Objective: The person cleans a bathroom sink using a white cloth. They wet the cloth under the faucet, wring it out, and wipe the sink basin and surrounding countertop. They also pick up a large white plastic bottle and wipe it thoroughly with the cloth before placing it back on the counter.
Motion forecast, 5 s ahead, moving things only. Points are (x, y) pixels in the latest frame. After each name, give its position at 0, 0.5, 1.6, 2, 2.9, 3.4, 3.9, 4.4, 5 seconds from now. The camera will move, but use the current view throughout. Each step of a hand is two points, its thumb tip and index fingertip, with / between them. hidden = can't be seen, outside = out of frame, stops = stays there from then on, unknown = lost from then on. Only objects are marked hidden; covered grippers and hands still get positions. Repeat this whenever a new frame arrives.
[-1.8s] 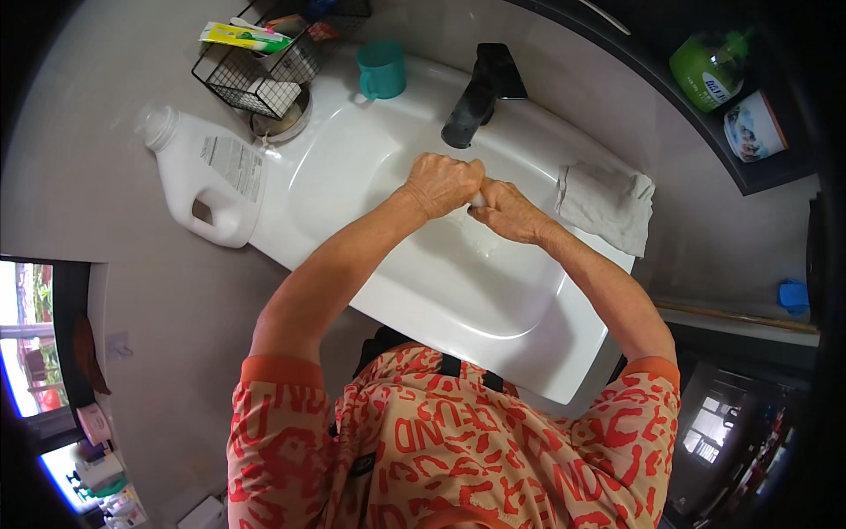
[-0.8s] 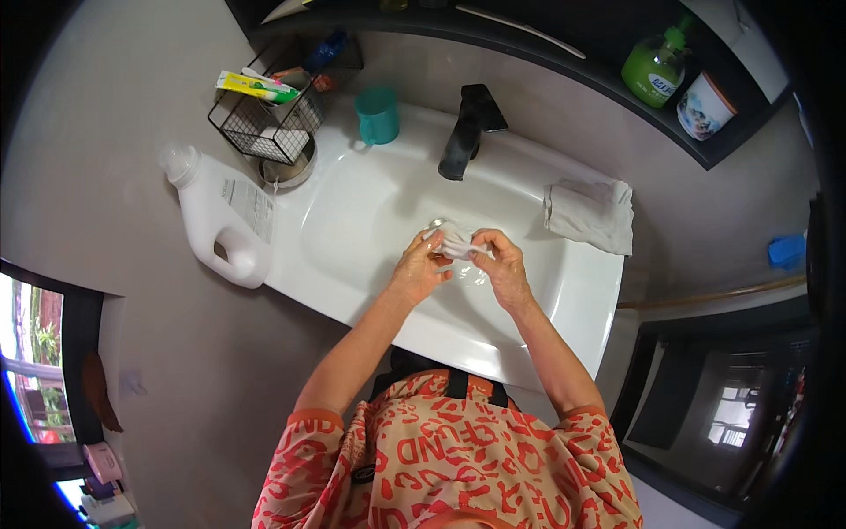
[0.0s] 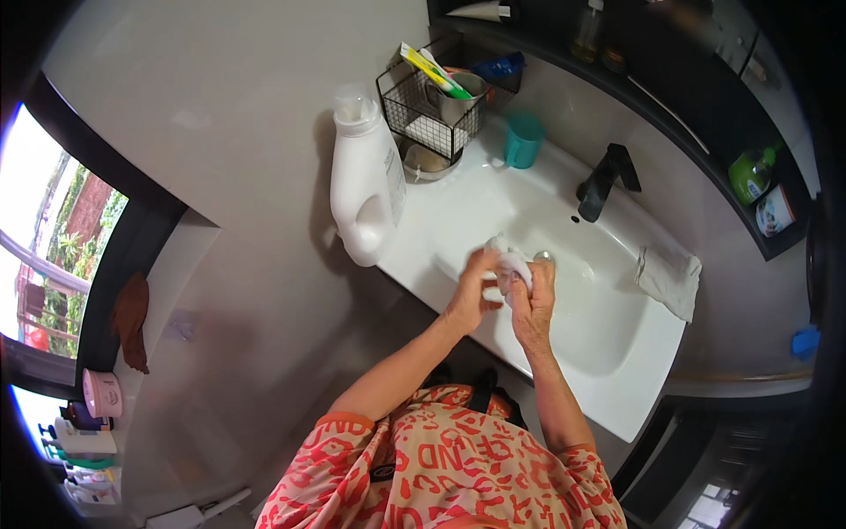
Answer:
large white plastic detergent bottle: (366, 179) (366, 179) (406, 246) (428, 239) (445, 237) (488, 222) (503, 218) (490, 225) (498, 253)
small white cloth: (510, 264) (500, 214) (429, 164) (423, 212) (454, 230) (455, 245) (482, 207) (509, 230) (523, 193)
left hand: (483, 251)/(491, 255) (385, 225)/(340, 218) (413, 275)/(394, 268) (408, 265)/(390, 254) (430, 277)/(414, 264) (473, 312)/(454, 275) (482, 301)/(464, 273) (483, 295)/(463, 272) (487, 307)/(454, 296)
right hand: (511, 281)/(511, 272) (514, 212)/(512, 203) (422, 191)/(432, 153) (395, 272)/(408, 218) (426, 287)/(442, 241) (444, 300)/(443, 263) (467, 259)/(472, 223) (491, 268)/(514, 223) (516, 210)/(512, 184)

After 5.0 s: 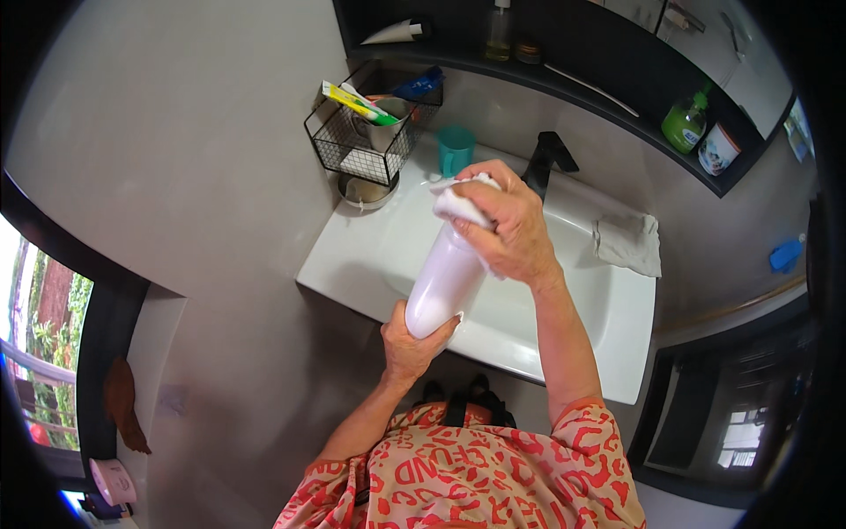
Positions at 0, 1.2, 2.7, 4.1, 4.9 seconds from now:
large white plastic detergent bottle: (453, 264) (435, 292) (392, 257) (424, 257) (508, 299)
small white cloth: (463, 204) (479, 236) (462, 252) (443, 295) (571, 320)
left hand: (456, 317)/(422, 314) (421, 335)/(400, 308) (382, 293)/(382, 301) (405, 296)/(411, 277) (492, 334)/(456, 287)
right hand: (460, 221)/(451, 197) (467, 207)/(437, 222) (447, 277)/(469, 241) (439, 332)/(445, 300) (541, 342)/(541, 316)

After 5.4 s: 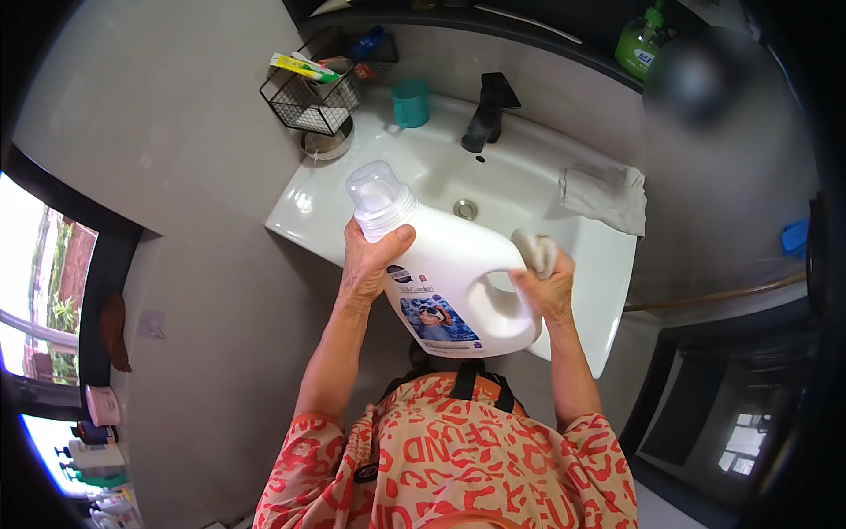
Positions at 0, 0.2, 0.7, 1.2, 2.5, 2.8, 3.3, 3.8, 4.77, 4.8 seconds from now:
large white plastic detergent bottle: (447, 278) (458, 279) (460, 277) (466, 258) (443, 270) (439, 266) (453, 261) (452, 283) stops
small white cloth: (534, 253) (521, 219) (461, 228) (468, 218) (489, 250) (504, 270) (447, 246) (443, 247) (496, 229) (498, 227)
left hand: (409, 233)/(402, 207) (422, 237)/(407, 210) (439, 235)/(418, 209) (414, 211)/(397, 198) (384, 226)/(360, 210) (382, 218)/(358, 207) (394, 225)/(370, 207) (409, 261)/(374, 228) (403, 265)/(370, 234) (403, 264)/(371, 234)
right hand: (516, 266)/(518, 251) (513, 242)/(521, 220) (461, 247)/(465, 206) (429, 280)/(433, 241) (494, 274)/(489, 257) (485, 311)/(500, 270) (433, 291)/(431, 260) (456, 255)/(453, 230) (492, 247)/(502, 213) (493, 248)/(503, 216)

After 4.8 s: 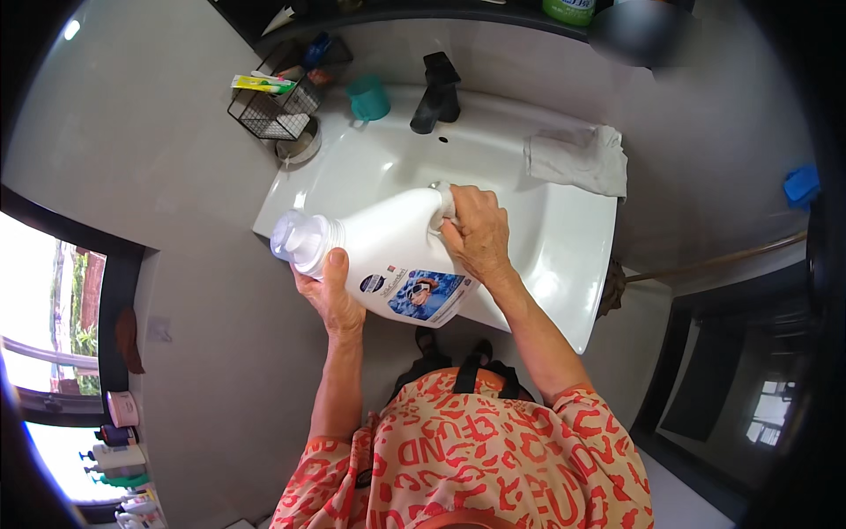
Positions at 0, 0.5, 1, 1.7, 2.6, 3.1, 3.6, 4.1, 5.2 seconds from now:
large white plastic detergent bottle: (391, 257) (396, 251) (368, 252) (357, 261) (350, 257) (345, 251) (339, 252) (339, 265) (366, 282)
small white cloth: (444, 204) (479, 234) (413, 252) (358, 263) (444, 268) (438, 250) (308, 264) (379, 267) (414, 257)
left hand: (333, 249)/(312, 226) (340, 233)/(306, 215) (301, 251)/(290, 240) (290, 263)/(292, 241) (277, 260)/(278, 249) (287, 256)/(276, 248) (287, 268)/(280, 258) (297, 282)/(278, 275) (300, 303)/(307, 290)
right hand: (443, 225)/(447, 192) (474, 243)/(480, 216) (416, 273)/(415, 235) (361, 288)/(361, 249) (443, 277)/(447, 264) (435, 262)/(446, 243) (317, 294)/(304, 265) (391, 284)/(385, 255) (421, 269)/(427, 241)

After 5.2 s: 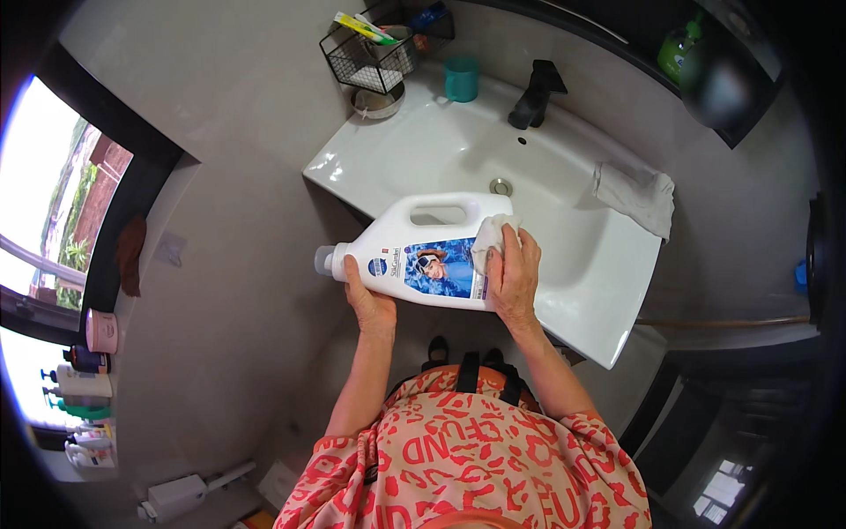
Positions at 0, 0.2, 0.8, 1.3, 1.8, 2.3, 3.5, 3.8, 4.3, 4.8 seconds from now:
large white plastic detergent bottle: (427, 254) (427, 258) (429, 259) (430, 258) (433, 258) (460, 243) (452, 232) (447, 223) (449, 229) (434, 228)
small white cloth: (490, 239) (483, 243) (484, 212) (498, 281) (507, 217) (533, 223) (513, 158) (487, 173) (427, 189) (501, 214)
left hand: (353, 258)/(358, 248) (393, 264)/(371, 258) (398, 253)/(367, 252) (393, 253)/(375, 247) (398, 254)/(376, 244) (423, 225)/(386, 188) (461, 285)/(449, 283) (455, 276)/(448, 277) (448, 287)/(428, 258) (423, 269)/(401, 250)
right hand: (494, 253)/(508, 227) (486, 260)/(502, 233) (496, 209)/(496, 196) (498, 294)/(503, 272) (516, 211)/(515, 215) (514, 242)/(513, 229) (501, 164)/(508, 140) (445, 218)/(482, 163) (422, 238)/(417, 212) (514, 192)/(526, 173)

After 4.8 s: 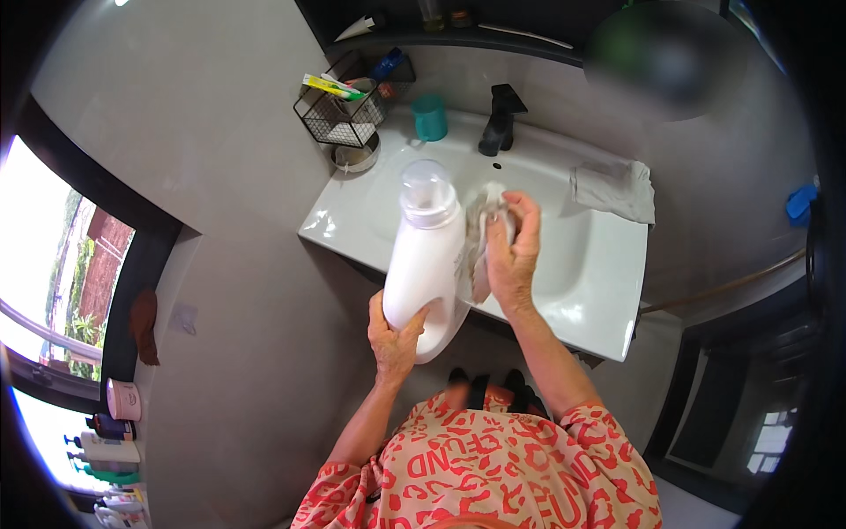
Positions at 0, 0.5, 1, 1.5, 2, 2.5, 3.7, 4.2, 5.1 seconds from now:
large white plastic detergent bottle: (427, 264) (419, 275) (402, 266) (419, 275) (414, 285) (418, 251) (412, 238) (411, 246) (441, 245)
small white cloth: (484, 241) (471, 266) (473, 292) (458, 233) (518, 303) (510, 263) (477, 289) (502, 264) (432, 240)
left hand: (424, 304)/(400, 290) (411, 311)/(391, 299) (383, 293)/(370, 289) (387, 313)/(380, 304) (358, 308)/(368, 313) (359, 270)/(381, 288) (357, 256)/(375, 269) (368, 258)/(382, 268) (412, 249)/(418, 252)
right hand: (492, 218)/(500, 198) (439, 190)/(419, 206) (471, 238)/(455, 248) (459, 245)/(439, 204) (483, 249)/(456, 261) (526, 237)/(505, 215) (489, 253)/(496, 231) (501, 245)/(514, 226) (444, 258)/(436, 239)

